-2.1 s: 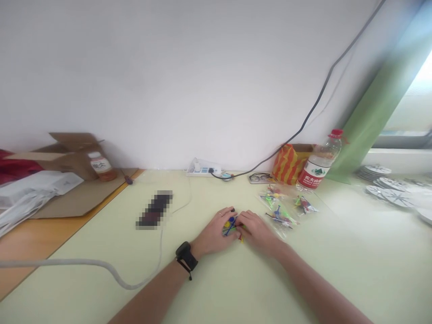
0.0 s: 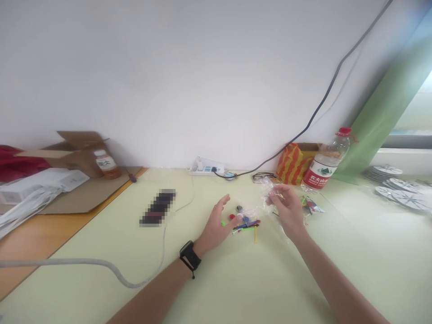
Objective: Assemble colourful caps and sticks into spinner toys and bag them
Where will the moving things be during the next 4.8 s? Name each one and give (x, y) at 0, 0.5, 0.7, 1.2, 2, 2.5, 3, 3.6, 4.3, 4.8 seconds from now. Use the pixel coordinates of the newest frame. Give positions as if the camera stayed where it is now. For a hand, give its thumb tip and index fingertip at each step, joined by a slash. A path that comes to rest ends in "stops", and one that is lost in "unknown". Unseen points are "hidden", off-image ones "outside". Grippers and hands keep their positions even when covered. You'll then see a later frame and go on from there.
pile of colourful caps and sticks: (242, 221) (242, 221) (242, 221) (242, 220) (226, 215) (219, 215) (219, 213) (215, 215) (224, 208) (219, 207)
clear plastic bag: (260, 200) (248, 204) (270, 192) (314, 193) hidden hidden hidden hidden hidden hidden
left hand: (238, 217)/(231, 197) (229, 205)/(227, 200) (232, 211)/(230, 206) (238, 221)/(239, 209) (224, 220)/(226, 205) (218, 219)/(218, 199) (218, 215)/(217, 198) (218, 216)/(217, 198) (223, 205)/(222, 198) (230, 178)/(231, 177)
right hand: (272, 193)/(275, 190) (268, 195)/(269, 193) (288, 190)/(292, 186) (301, 191)/(315, 187) (236, 223)/(227, 215) (223, 208)/(216, 207) (220, 205)/(216, 204) (217, 211)/(211, 212) (226, 211)/(225, 210) (264, 196)/(266, 191)

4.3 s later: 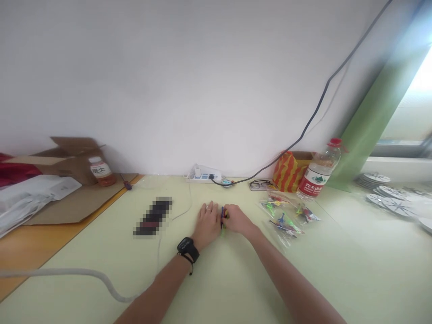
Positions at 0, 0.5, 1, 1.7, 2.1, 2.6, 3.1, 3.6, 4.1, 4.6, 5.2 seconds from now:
clear plastic bag of spinners: (273, 203) (272, 202) (264, 189) (247, 200) (245, 203) (253, 202) (258, 198) (241, 188) (247, 193) (268, 185) (285, 195)
black cap: hidden hidden hidden hidden hidden hidden (263, 209) (263, 209) (263, 209) (263, 209) (257, 203)
black stick: hidden hidden hidden hidden hidden hidden (266, 210) (266, 210) (266, 210) (266, 210) (255, 200)
left hand: (220, 214)/(220, 207) (227, 186)/(228, 185) (237, 179)/(237, 175) (239, 191)/(236, 192) (241, 196)/(240, 199) (252, 196)/(252, 199) (247, 191)/(251, 189) (228, 182)/(227, 176) (232, 188)/(230, 185) (234, 188)/(233, 182) (234, 185)/(235, 185)
right hand: (223, 219)/(223, 219) (261, 204)/(263, 199) (270, 186)/(265, 185) (256, 198)/(254, 192) (261, 206)/(255, 201) (257, 186)/(253, 192) (258, 192)/(260, 203) (253, 210)/(251, 208) (259, 203)/(259, 204) (277, 189)/(278, 188) (259, 209)/(256, 205)

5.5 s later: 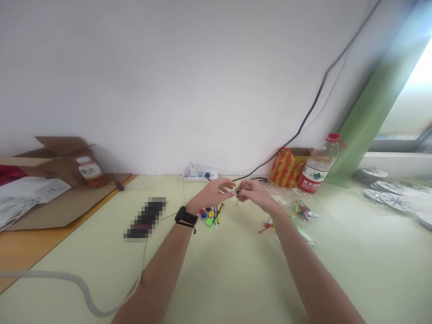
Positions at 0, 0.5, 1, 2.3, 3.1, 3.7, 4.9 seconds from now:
black cap: (238, 192) (234, 191) (230, 213) stops
black stick: (238, 195) (237, 198) (246, 212) stops
red cap: (267, 226) (267, 226) (267, 226) (243, 194) (235, 194) (240, 215) (238, 215)
red stick: (263, 229) (263, 229) (263, 229) (245, 200) (237, 196) (248, 204) (251, 209)
left hand: (237, 193)/(236, 188) (234, 197)/(233, 198) (235, 218)/(235, 217) (244, 199)/(245, 191) (241, 200)/(239, 197) (242, 221)/(242, 221) (233, 203)/(233, 204)
right hand: (240, 195)/(238, 192) (236, 195)/(233, 196) (257, 217)/(255, 213) (244, 192)/(242, 191) (237, 197)/(236, 196) (254, 212)/(250, 209) unknown

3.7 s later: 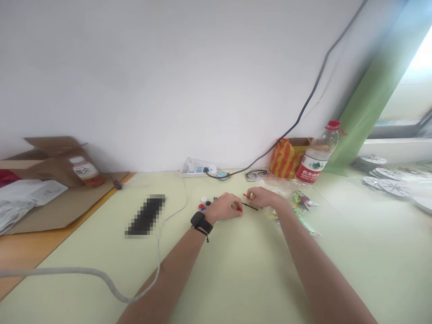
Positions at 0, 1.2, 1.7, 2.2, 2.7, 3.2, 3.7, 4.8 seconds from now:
white cap: (275, 207) (275, 207) (275, 207) (276, 206) (235, 189) (231, 192) (229, 211) (229, 207)
white stick: hidden (276, 202) (276, 202) (276, 209) (236, 191) (234, 194) (245, 199) (251, 199)
left hand: (242, 214)/(242, 214) (232, 197)/(232, 198) (234, 201)/(234, 199) (233, 197)/(232, 197) (238, 191)/(237, 185) (237, 198)/(231, 197) (233, 217)/(232, 213) (236, 199)/(235, 198)

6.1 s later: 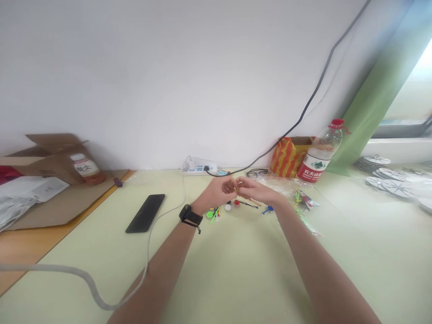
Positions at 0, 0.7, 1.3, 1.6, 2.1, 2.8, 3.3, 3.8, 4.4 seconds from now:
yellow cap: (236, 187) (237, 209) (236, 206) stops
yellow stick: (237, 191) (246, 203) (245, 208) stops
blue cap: (270, 209) (270, 207) (270, 206) (263, 196) (237, 186) (231, 217) (231, 213) stops
blue stick: (266, 212) (266, 212) (265, 204) (264, 198) (239, 183) (250, 205) stops
green cap: hidden hidden (287, 214) (287, 214) (287, 214) (287, 214) (265, 198) (241, 180) (238, 181)
left hand: (237, 194)/(238, 191) (240, 215)/(242, 207) (232, 212)/(235, 202) (231, 210)/(232, 199) (240, 192)/(240, 188) (231, 223)/(232, 219) (231, 216)/(234, 209) (243, 186)/(242, 179) (241, 186)/(241, 182)
right hand: (240, 191)/(237, 191) (246, 206)/(244, 197) (276, 212)/(270, 207) (266, 200)/(264, 198) (239, 188)/(238, 187) (266, 202)/(261, 201) (283, 208)/(280, 205) (243, 179)/(239, 178) (241, 185)/(238, 181)

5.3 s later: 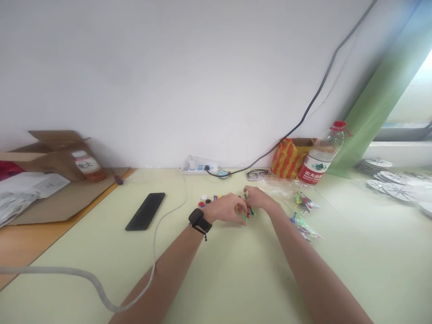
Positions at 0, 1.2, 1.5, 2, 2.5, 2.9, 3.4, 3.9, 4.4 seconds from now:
pile of colourful caps and sticks: (205, 202) (205, 202) (205, 202) (205, 202) (212, 209) (210, 209) (210, 211) stops
black stick: hidden (249, 213) (243, 214) (239, 215) hidden hidden hidden hidden hidden
red stick: hidden hidden (247, 216) (237, 220) (238, 219) hidden hidden hidden hidden
blue stick: (250, 212) (254, 213) (249, 216) (241, 217) (241, 218) hidden hidden hidden hidden
green stick: (248, 205) (255, 216) (250, 219) (241, 220) hidden hidden hidden hidden hidden
left hand: (246, 226)/(248, 219) (242, 217)/(243, 212) (234, 216)/(236, 202) (220, 198)/(219, 190) (211, 205)/(209, 198) (208, 210)/(208, 201) (210, 208)/(208, 202) (216, 197)/(219, 196) (217, 197)/(223, 198)
right hand: (242, 203)/(244, 194) (245, 209)/(245, 200) (240, 209)/(241, 202) (234, 208)/(234, 204) (231, 202)/(229, 198) (217, 211)/(213, 212) (218, 212)/(214, 207) (223, 210)/(217, 209) (222, 211)/(219, 214)

